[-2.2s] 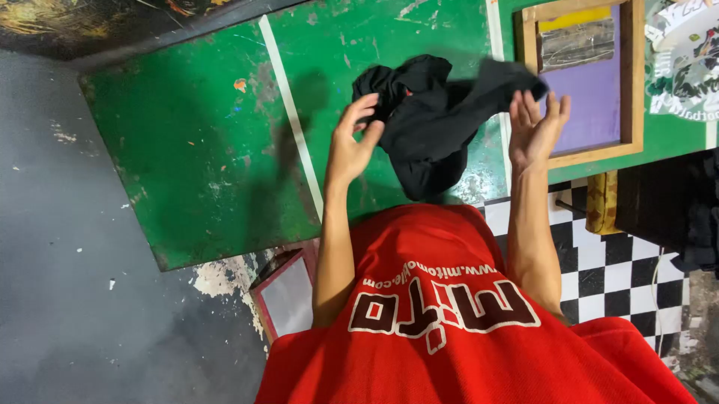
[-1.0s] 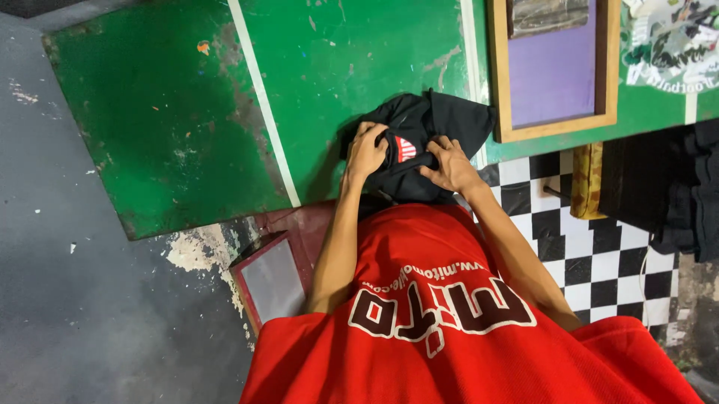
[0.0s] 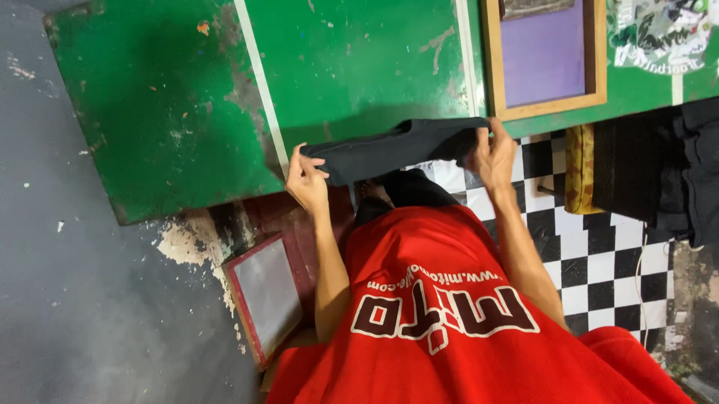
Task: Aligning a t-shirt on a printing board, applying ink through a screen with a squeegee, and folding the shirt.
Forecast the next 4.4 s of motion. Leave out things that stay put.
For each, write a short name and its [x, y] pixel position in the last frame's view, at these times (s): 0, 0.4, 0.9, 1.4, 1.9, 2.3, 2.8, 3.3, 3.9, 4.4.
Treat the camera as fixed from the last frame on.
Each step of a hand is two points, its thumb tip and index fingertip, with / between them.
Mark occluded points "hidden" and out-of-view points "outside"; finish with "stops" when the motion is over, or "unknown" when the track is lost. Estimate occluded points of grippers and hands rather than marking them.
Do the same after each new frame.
black t-shirt: [399, 148] [377, 98] [389, 76] [391, 81] [392, 76] [389, 87] [384, 78] [388, 67] [392, 65] [362, 48]
left hand: [303, 160]/[301, 142] [265, 60]/[260, 38] [332, 137]/[307, 131] [314, 162]/[309, 166] [320, 124]/[307, 121] [335, 146]/[325, 153] [323, 145]/[322, 148] [319, 143]/[301, 139] [350, 39]/[324, 19] [285, 40]/[262, 33]
right hand: [479, 124]/[473, 127] [501, 4]/[490, 1] [448, 117]/[478, 98] [465, 130]/[480, 121] [434, 97]/[448, 88] [326, 0]/outside outside outside [378, 16]/outside outside

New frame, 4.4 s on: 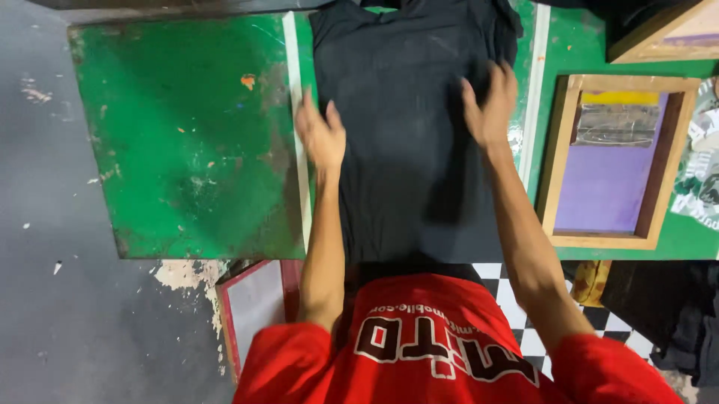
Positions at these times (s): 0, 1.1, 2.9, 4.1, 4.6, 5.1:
black t-shirt: [410, 132] [411, 140] [429, 117] [414, 127] [418, 124] [409, 107]
left hand: [330, 101]/[307, 90] [340, 213]/[328, 205] outside [377, 141]/[373, 124] [394, 33]/[385, 5] [393, 182]/[387, 156]
right hand: [463, 81]/[487, 61] [479, 218]/[494, 216] [473, 216]/[483, 211] [460, 141]/[475, 130] [442, 51]/[463, 16] [428, 181]/[434, 152]

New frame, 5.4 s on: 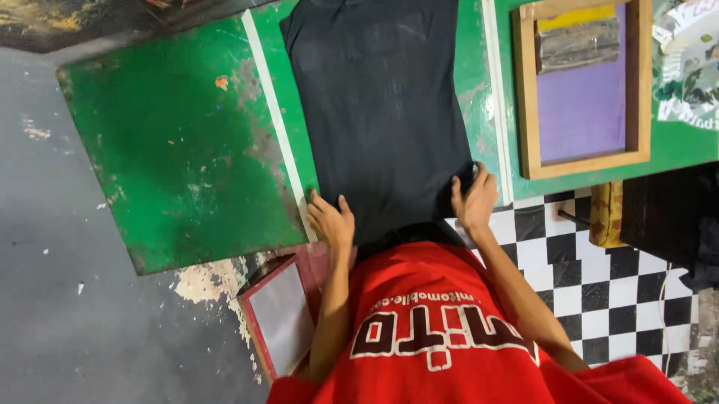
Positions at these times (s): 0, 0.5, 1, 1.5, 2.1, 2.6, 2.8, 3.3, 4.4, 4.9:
wooden frame with purple screen: [582, 85] [582, 85] [582, 85] [582, 85] [582, 85] [582, 85] [592, 107] [549, 114] [378, 120] [375, 121]
left hand: [341, 197]/[312, 190] [337, 202]/[326, 202] [364, 121]/[352, 100] [373, 104]/[355, 79] [448, 157]/[450, 143] [553, 125]/[559, 118] [564, 122]/[568, 114] [507, 127]/[491, 120] [336, 141]/[328, 137] [336, 141]/[327, 137]
right hand: [455, 179]/[478, 160] [464, 181]/[476, 182] [404, 118]/[418, 93] [392, 106]/[408, 69] [481, 163]/[496, 158] [645, 112]/[666, 96] [655, 104]/[665, 91] [612, 126]/[623, 106] [425, 130]/[438, 112] [421, 129]/[435, 112]

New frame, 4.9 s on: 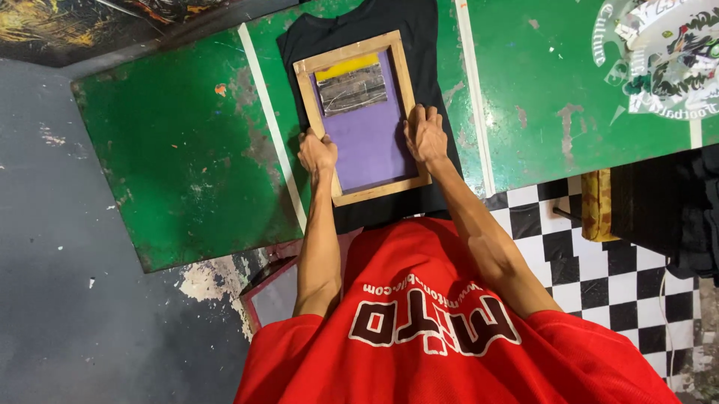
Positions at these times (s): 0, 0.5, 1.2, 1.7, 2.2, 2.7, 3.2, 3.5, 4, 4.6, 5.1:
squeegee with yellow blade: [351, 84] [351, 84] [353, 86] [372, 180] [351, 90] [359, 129] [353, 106] [352, 85] [369, 185] [353, 85] [366, 181]
left hand: [325, 138]/[316, 135] [344, 135]/[325, 89] [351, 102]/[359, 74] [375, 202]/[378, 167] [349, 113]/[357, 81] [365, 142]/[365, 116] [359, 138]/[359, 95] [353, 107]/[358, 74] [375, 210]/[377, 177] [354, 111]/[360, 79] [371, 205]/[375, 173]

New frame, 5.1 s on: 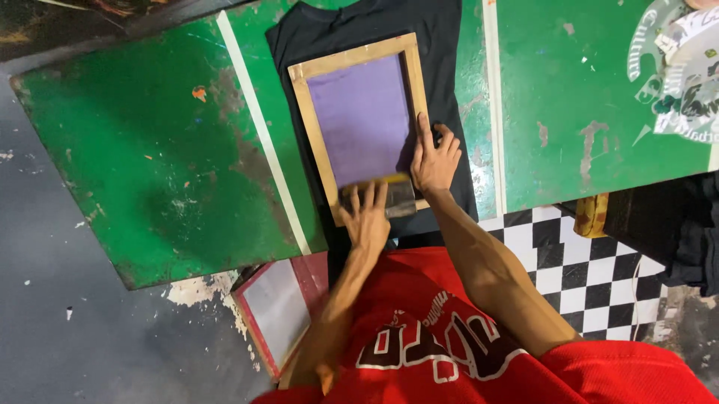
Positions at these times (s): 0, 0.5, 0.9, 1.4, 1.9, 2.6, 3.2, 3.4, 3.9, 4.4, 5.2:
wooden frame with purple screen: [362, 128] [360, 129] [361, 126] [358, 129] [363, 132] [373, 120] [376, 141] [376, 138] [375, 140] [372, 136] [360, 120]
squeegee with yellow blade: [376, 198] [360, 91] [367, 127] [368, 151] [360, 106] [363, 132] [363, 132] [363, 132] [363, 132] [363, 132] [350, 85]
left hand: [377, 214]/[384, 181] [355, 117]/[364, 80] [362, 139]/[372, 109] [368, 177]/[371, 132] [344, 125]/[362, 80] [372, 206]/[365, 193] [368, 226]/[362, 207] [367, 222]/[360, 203] [366, 223]/[359, 203] [372, 222]/[364, 210] [347, 116]/[368, 65]
right hand: [420, 138]/[421, 115] [422, 145]/[419, 118] [424, 144]/[420, 117] [422, 144]/[418, 117] [417, 169]/[419, 146] [424, 201]/[427, 182] [427, 212]/[434, 192] [427, 210]/[434, 189] [427, 212]/[436, 189] [421, 216]/[426, 200] [414, 131]/[413, 110]

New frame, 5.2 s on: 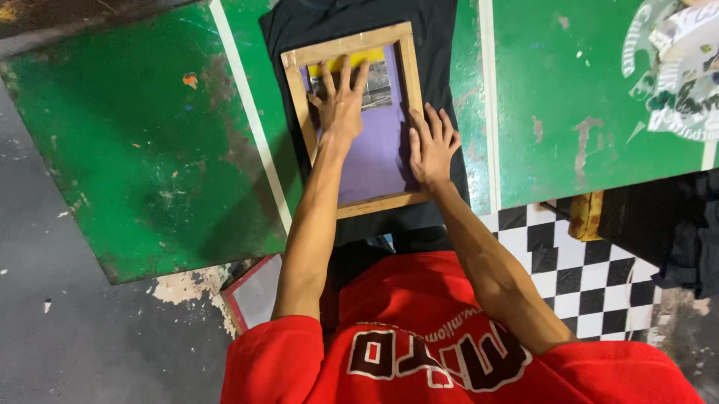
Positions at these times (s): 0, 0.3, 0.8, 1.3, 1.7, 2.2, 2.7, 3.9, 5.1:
squeegee with yellow blade: [349, 82] [352, 82] [368, 191] [354, 74] [370, 181] [357, 78] [373, 195] [369, 156] [349, 99]
left hand: [344, 115]/[367, 62] [361, 119]/[369, 65] [376, 209]/[382, 171] [359, 97]/[368, 59] [373, 197]/[381, 160] [359, 106]/[369, 61] [376, 215]/[383, 179] [362, 177]/[372, 136] [350, 114]/[360, 71]

